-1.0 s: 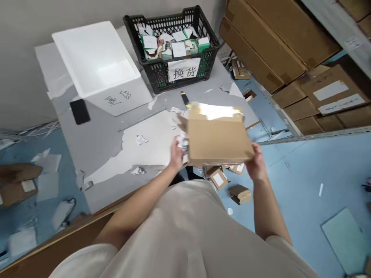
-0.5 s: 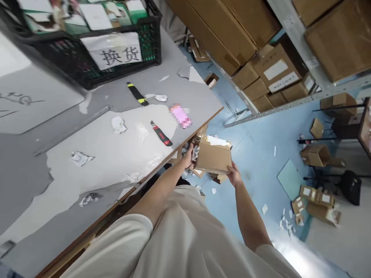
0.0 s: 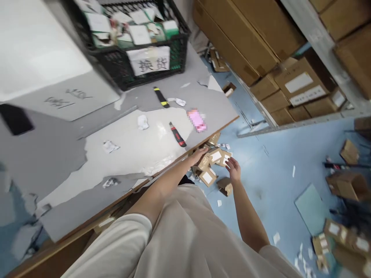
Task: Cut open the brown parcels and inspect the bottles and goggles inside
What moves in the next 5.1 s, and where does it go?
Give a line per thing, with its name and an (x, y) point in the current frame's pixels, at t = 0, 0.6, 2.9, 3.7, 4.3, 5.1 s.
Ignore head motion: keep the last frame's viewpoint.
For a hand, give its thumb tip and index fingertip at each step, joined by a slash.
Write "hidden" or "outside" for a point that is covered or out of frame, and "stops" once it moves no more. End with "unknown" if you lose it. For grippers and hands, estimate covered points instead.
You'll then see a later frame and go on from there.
brown parcel with white label: hidden hidden (57, 226) (132, 154) (135, 153) (135, 152)
right hand: (228, 162)/(229, 158) (100, 184)/(97, 178) (96, 199)/(88, 180) (152, 145)/(152, 138) (159, 143)/(157, 143) (154, 150)/(155, 145)

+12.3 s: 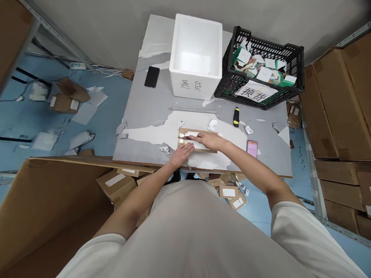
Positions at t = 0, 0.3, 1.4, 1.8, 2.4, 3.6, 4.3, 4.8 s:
red and black utility knife: (193, 137) (191, 138) (208, 140) (237, 143) (237, 148) (233, 163) (231, 145) (220, 118)
left hand: (187, 153)/(195, 148) (188, 152)/(195, 148) (187, 152)/(195, 148) (186, 152)/(195, 148) (194, 151)/(192, 133) (195, 153)/(192, 133) (181, 131)/(180, 129) (190, 156)/(187, 155)
right hand: (202, 142)/(189, 137) (202, 141)/(189, 138) (218, 141)/(204, 139) (247, 148)/(230, 142) (230, 153)/(228, 145) (230, 171)/(227, 161) (223, 143)/(224, 143) (212, 120)/(214, 119)

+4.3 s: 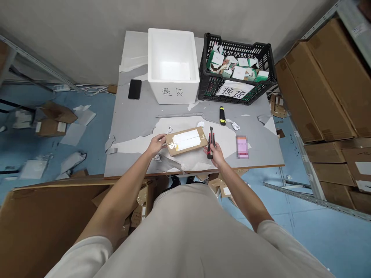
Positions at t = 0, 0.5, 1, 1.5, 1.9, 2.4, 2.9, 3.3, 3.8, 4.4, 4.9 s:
red and black utility knife: (211, 144) (197, 120) (209, 155) (214, 140) (209, 127) (212, 146) (214, 149) (212, 157) (223, 148) (216, 148) (212, 147)
left hand: (168, 137)/(168, 136) (180, 161)/(178, 160) (176, 129)/(174, 123) (171, 135)/(169, 134) (168, 150)/(164, 145) (184, 154)/(180, 131) (183, 153)/(180, 132) (183, 152)/(179, 131) (184, 147)/(181, 135) (177, 153)/(183, 146) (178, 153)/(182, 149)
right hand: (210, 143)/(212, 143) (197, 122)/(199, 121) (210, 156)/(209, 155) (214, 143)/(213, 143) (210, 131)/(210, 131) (211, 152)/(212, 142) (217, 157)/(214, 147) (214, 163)/(212, 154) (225, 154)/(226, 146) (214, 157)/(217, 148) (191, 143)/(188, 131)

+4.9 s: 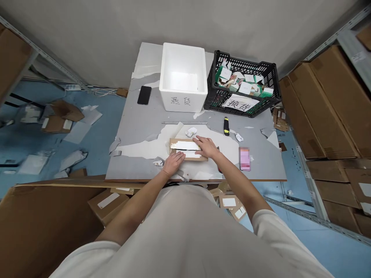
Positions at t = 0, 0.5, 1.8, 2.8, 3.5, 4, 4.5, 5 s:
crumpled white paper: hidden (189, 146) (189, 146) (189, 146) (187, 148) (187, 147) (163, 142) (142, 157)
left hand: (182, 161)/(186, 157) (178, 163)/(187, 157) (180, 152)/(179, 152) (176, 156)/(173, 141) (186, 158)/(183, 148) (185, 150)/(186, 149) (162, 145)/(164, 144) (141, 153)/(139, 154)
right hand: (195, 152)/(193, 140) (198, 132)/(204, 133) (198, 157)/(192, 156) (204, 155)/(206, 145) (188, 151)/(188, 146) (193, 151)/(188, 147) (165, 143)/(166, 141) (136, 151)/(144, 137)

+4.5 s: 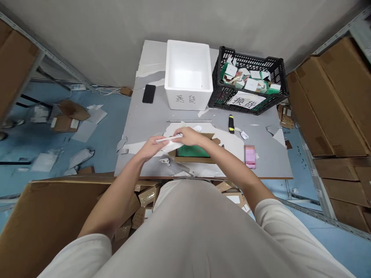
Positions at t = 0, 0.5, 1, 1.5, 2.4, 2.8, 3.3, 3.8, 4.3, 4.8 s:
brown parcel with white label: (195, 150) (195, 150) (195, 150) (193, 149) (191, 148) (189, 150) (191, 150) (193, 150) (185, 131) (195, 128)
crumpled white paper: (169, 140) (148, 155) (161, 145) (161, 145) (161, 145) (161, 145) (161, 145) (161, 145) (161, 145) hidden
green and white product box: (193, 151) (193, 151) (193, 151) (193, 151) (193, 151) (193, 151) (197, 149) (198, 148) (218, 125) (203, 158)
left hand: (169, 143)/(170, 142) (147, 151)/(145, 152) (170, 167)/(168, 147) (179, 162)/(182, 154) (181, 161)/(182, 155) (178, 160)/(180, 160) (178, 158)/(180, 162) (179, 159)/(182, 161) (179, 141)/(182, 144) (184, 142)/(181, 128)
right hand: (172, 141)/(173, 139) (143, 149)/(150, 135) (190, 153)/(183, 146) (244, 144)/(242, 141) (248, 159)/(258, 156) (205, 142)/(201, 134) (186, 156)/(178, 150) (184, 154)/(179, 147) (215, 138)/(224, 120) (204, 166)/(203, 156)

